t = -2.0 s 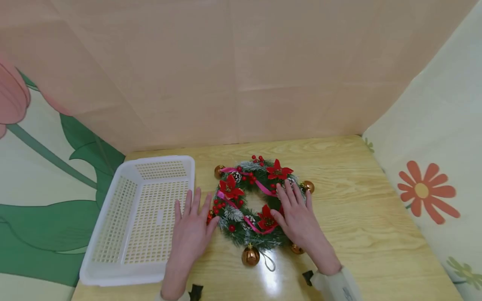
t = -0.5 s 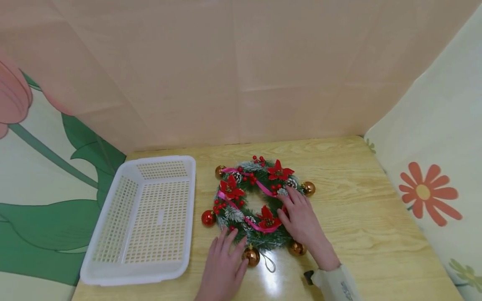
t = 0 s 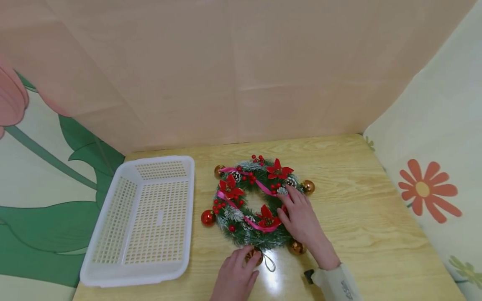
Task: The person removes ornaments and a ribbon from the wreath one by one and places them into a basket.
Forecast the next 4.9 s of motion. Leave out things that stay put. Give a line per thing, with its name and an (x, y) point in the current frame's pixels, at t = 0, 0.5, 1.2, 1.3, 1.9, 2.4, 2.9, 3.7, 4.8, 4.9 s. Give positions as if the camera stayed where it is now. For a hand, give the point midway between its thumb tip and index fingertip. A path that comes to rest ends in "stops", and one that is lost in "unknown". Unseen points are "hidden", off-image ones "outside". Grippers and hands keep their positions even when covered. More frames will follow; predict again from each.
gold ball ornament: (254, 258) (251, 256) (247, 251) (246, 249) (202, 229) (142, 195) (155, 181) (162, 191) (173, 187) (173, 187)
left hand: (268, 264) (268, 263) (263, 252) (263, 251) (218, 231) (160, 196) (170, 182) (175, 194) stops

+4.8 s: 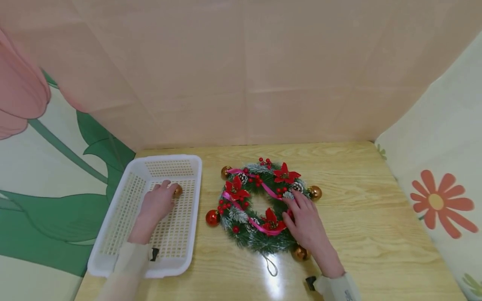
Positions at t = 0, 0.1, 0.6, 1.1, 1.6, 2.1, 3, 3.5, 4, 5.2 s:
red ball ornament: (213, 218) (213, 218) (213, 218) (213, 218) (213, 218) hidden hidden (219, 208) (223, 211) (153, 184)
left hand: (183, 194) (184, 193) (203, 193) (239, 214) (229, 214) (226, 214) (229, 212) (231, 211) (235, 216) (166, 186)

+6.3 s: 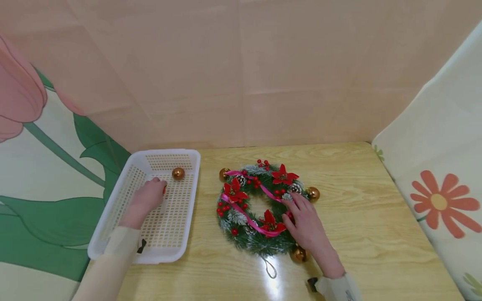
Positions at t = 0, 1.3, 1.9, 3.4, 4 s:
gold ball ornament: (224, 175) (224, 175) (224, 175) hidden (228, 161)
left hand: (171, 191) (180, 182) (219, 165) (238, 169) (238, 165)

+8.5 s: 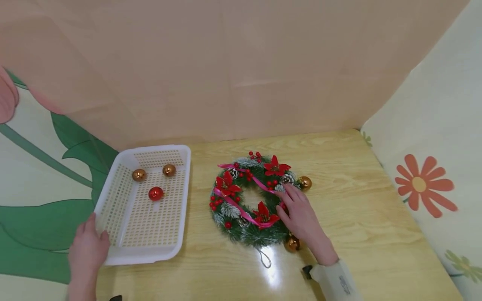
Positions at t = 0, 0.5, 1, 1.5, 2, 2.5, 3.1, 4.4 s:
gold ball ornament: (304, 183) (304, 183) (304, 183) (304, 183) (309, 177) (280, 165) (180, 220) (167, 231)
white plastic basket: (142, 204) (149, 206) stops
left hand: (105, 222) (113, 226) (113, 226) stops
right hand: (285, 200) (285, 200) (305, 182) (313, 182) (316, 177) (286, 167) (187, 222) (181, 222)

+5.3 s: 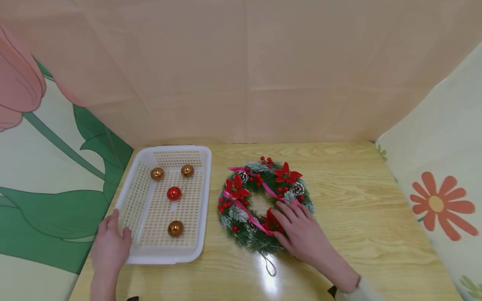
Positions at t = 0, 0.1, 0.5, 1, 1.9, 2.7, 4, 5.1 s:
gold ball ornament: (300, 252) (300, 252) (300, 252) (300, 250) (293, 220) (198, 227) hidden (184, 218)
right hand: (282, 222) (290, 224) (313, 241) (305, 249) (296, 222) (201, 228) (187, 217) (201, 203)

